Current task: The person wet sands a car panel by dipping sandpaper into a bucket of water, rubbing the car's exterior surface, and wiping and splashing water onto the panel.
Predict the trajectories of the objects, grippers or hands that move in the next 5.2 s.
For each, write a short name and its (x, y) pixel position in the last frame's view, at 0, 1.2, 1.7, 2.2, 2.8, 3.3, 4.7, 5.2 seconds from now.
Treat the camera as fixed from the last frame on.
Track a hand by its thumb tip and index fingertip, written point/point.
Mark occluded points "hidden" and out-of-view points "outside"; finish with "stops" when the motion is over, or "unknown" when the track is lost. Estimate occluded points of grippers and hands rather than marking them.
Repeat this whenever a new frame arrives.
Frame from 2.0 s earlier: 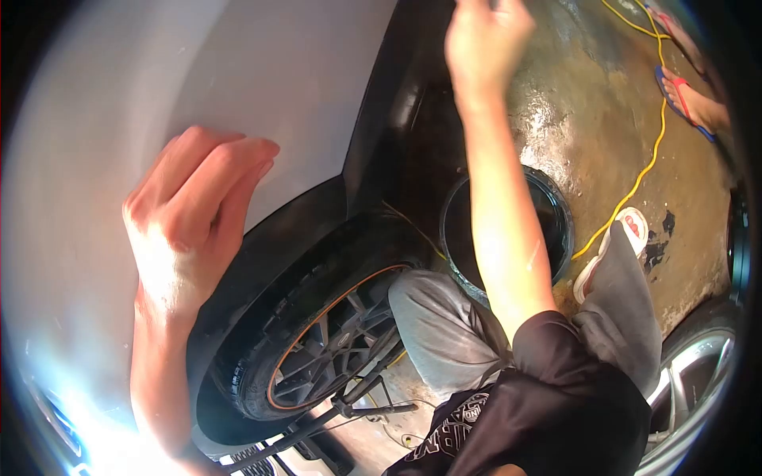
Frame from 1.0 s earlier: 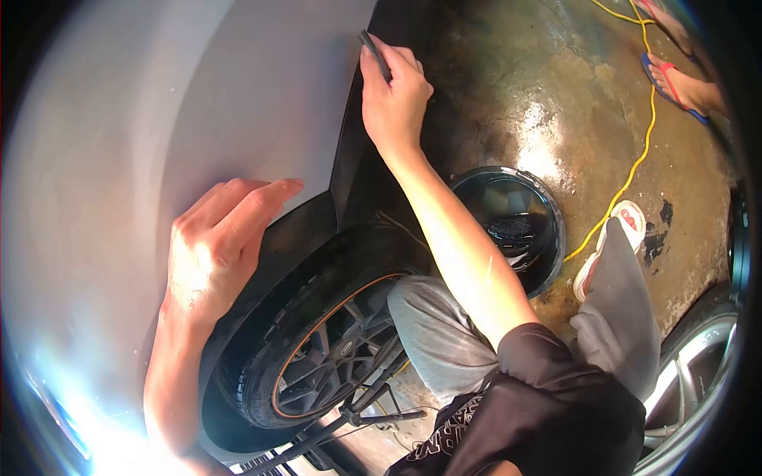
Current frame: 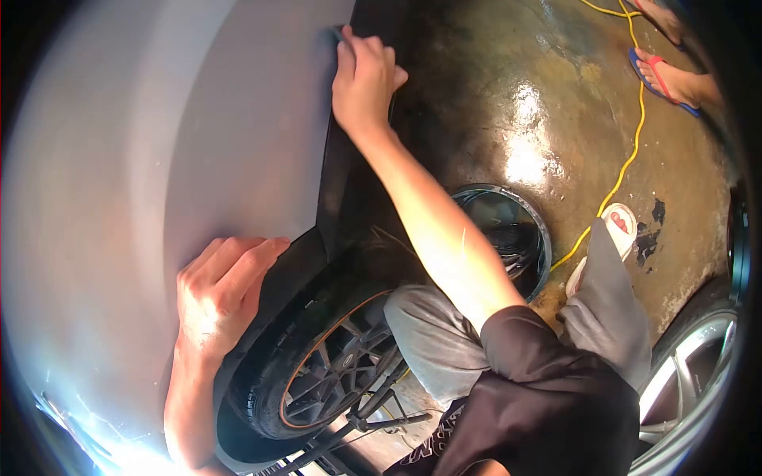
folded gray sandpaper: (341, 36) (403, 36) (314, 267) (325, 297) (355, 128) (331, 60) (354, 1) (354, 10)
left hand: (257, 258)/(274, 246) (255, 261)/(270, 243) (275, 285)/(280, 272) (287, 289)/(287, 283) (275, 262)/(269, 264) (271, 266)/(266, 269) (273, 260)/(273, 261) (276, 259)/(273, 260)
right hand: (339, 50)/(343, 31) (389, 41)/(381, 35) (334, 285)/(299, 242) (311, 315)/(316, 299) (343, 137)/(337, 139) (321, 86)/(333, 61) (353, 8)/outside (346, 22)/(347, 5)

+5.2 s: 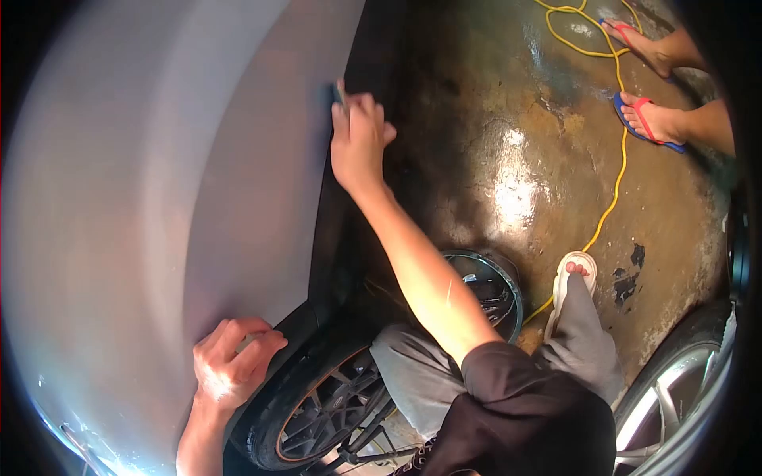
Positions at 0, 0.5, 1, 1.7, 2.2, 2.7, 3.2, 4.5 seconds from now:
folded gray sandpaper: (339, 94) (349, 65) (383, 15) (409, 228) (522, 181) (430, 248) (405, 184) (456, 123)
black wet cloth: (480, 312) (480, 312) (480, 312) (480, 312) (475, 295) (427, 334) (221, 374) (179, 368)
left hand: (276, 338)/(274, 342) (277, 343)/(274, 342) (275, 341)/(270, 347) (273, 330)/(268, 333) (481, 302)/(463, 277) (403, 343)/(402, 322) (238, 348)/(195, 346) (192, 387)/(187, 359)
right hand: (332, 109)/(334, 88) (339, 93)/(341, 72) (392, 8)/(374, 16) (394, 237)/(393, 226) (512, 184)/(510, 174) (426, 258)/(420, 248) (402, 193)/(411, 190) (444, 128)/(452, 121)

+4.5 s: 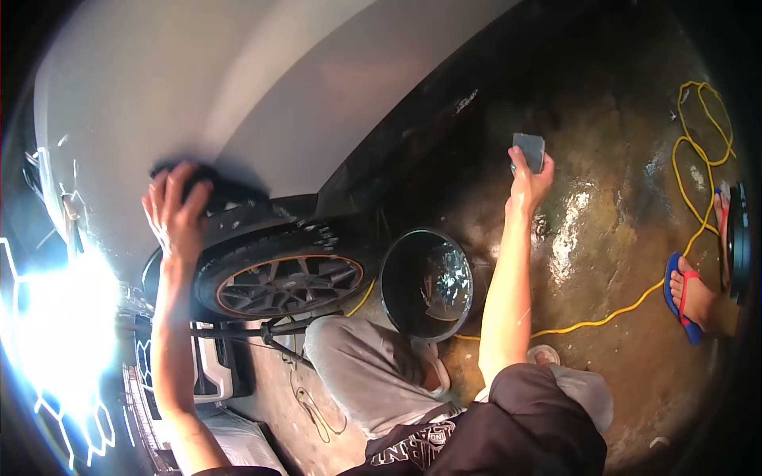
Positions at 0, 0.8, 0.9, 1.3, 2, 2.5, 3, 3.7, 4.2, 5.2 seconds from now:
folded gray sandpaper: (529, 151) (426, 242) (430, 249) (451, 249) (467, 275) (434, 140) (498, 91) (412, 81) (412, 73) (477, 37)
black wet cloth: (196, 188) (409, 301) (409, 301) hidden hidden hidden hidden hidden hidden hidden
left hand: (195, 206)/(206, 184) (408, 288)/(429, 277) (410, 304)/(431, 290) (355, 230)/(369, 212) (346, 149)/(369, 121) (386, 84)/(407, 46) outside (382, 54)/(389, 51) (388, 43)/(394, 39) (400, 25)/(410, 25)
right hand: (516, 147)/(527, 147) (424, 249)/(426, 243) (431, 252)/(430, 245) (458, 241)/(454, 231) (473, 279)/(469, 272) (427, 132)/(442, 111) (484, 89)/(506, 83) (409, 77)/(403, 70) (400, 74)/(402, 60) (464, 41)/(484, 32)

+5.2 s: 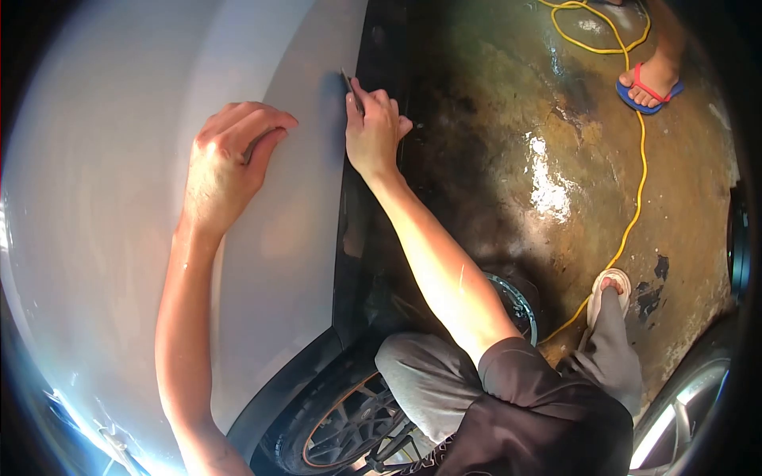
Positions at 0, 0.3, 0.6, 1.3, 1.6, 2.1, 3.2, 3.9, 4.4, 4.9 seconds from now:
folded gray sandpaper: (351, 92) (350, 84) (352, 84) (348, 100) (344, 110) (347, 86) (343, 132) (388, 40) (345, 110) (348, 81)
right hand: (344, 104)/(352, 83) (346, 98)/(354, 78) (348, 97)/(354, 73) (347, 107)/(347, 83) (344, 132)/(345, 95) (348, 101)/(348, 77) (346, 164)/(340, 120) (378, 54)/(380, 61) (346, 122)/(347, 98) (350, 91)/(352, 71)

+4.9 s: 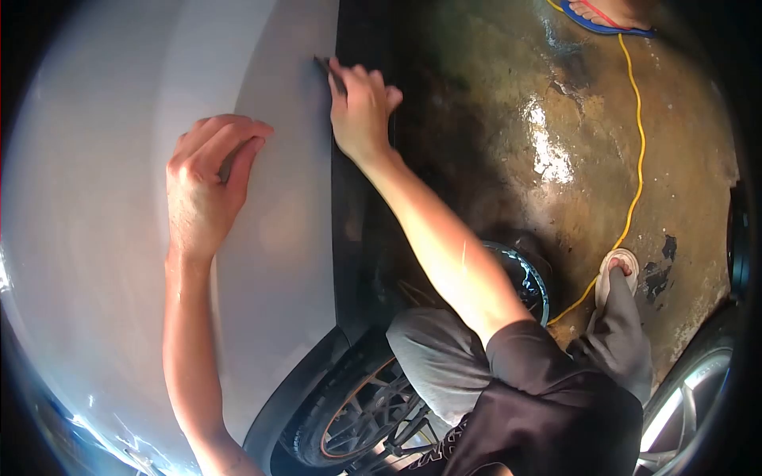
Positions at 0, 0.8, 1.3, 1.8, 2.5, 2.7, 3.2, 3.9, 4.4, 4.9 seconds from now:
folded gray sandpaper: (330, 74) (328, 62) (327, 88) (333, 12) (326, 57) outside (332, 14) outside (331, 23) (329, 37)
right hand: (332, 84)/(332, 63) (329, 74)/(329, 53) (328, 98)/(327, 77) (334, 25)/(336, 7) (329, 68)/(327, 50) (335, 2)/outside (332, 34)/(337, 1) outside (332, 49)/(336, 11) (332, 54)/(329, 31)

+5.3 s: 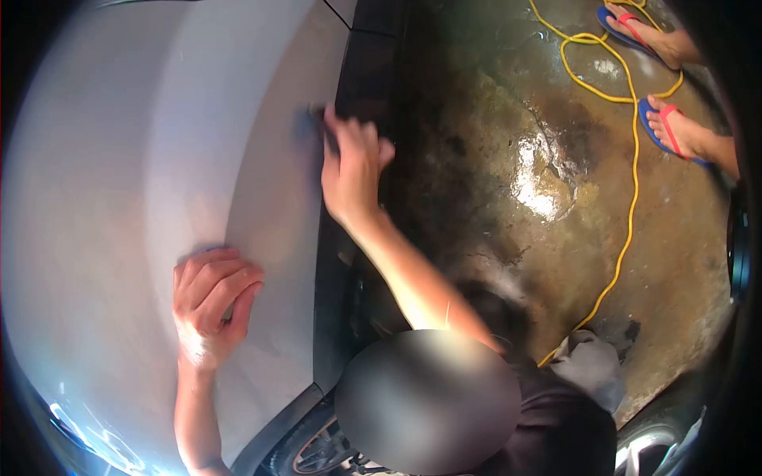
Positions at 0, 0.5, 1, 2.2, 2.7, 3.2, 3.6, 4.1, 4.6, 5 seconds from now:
folded gray sandpaper: (323, 124) (338, 43) (336, 54) outside (286, 204) (295, 257) (413, 216) (405, 271) (481, 322) (482, 311)
black water bucket: (447, 359) (447, 359) (447, 359) (447, 359) (447, 359) (447, 359) (447, 359) (447, 359) (466, 339) (463, 335)
right hand: (323, 150)/(328, 110) (336, 69)/(344, 37) (333, 76)/(341, 46) (387, 18)/(376, 21) (309, 207)/(281, 154) (311, 255)/(284, 211) (412, 217)/(417, 177) (403, 272)/(408, 257) (478, 309)/(483, 301) (473, 320)/(486, 297)

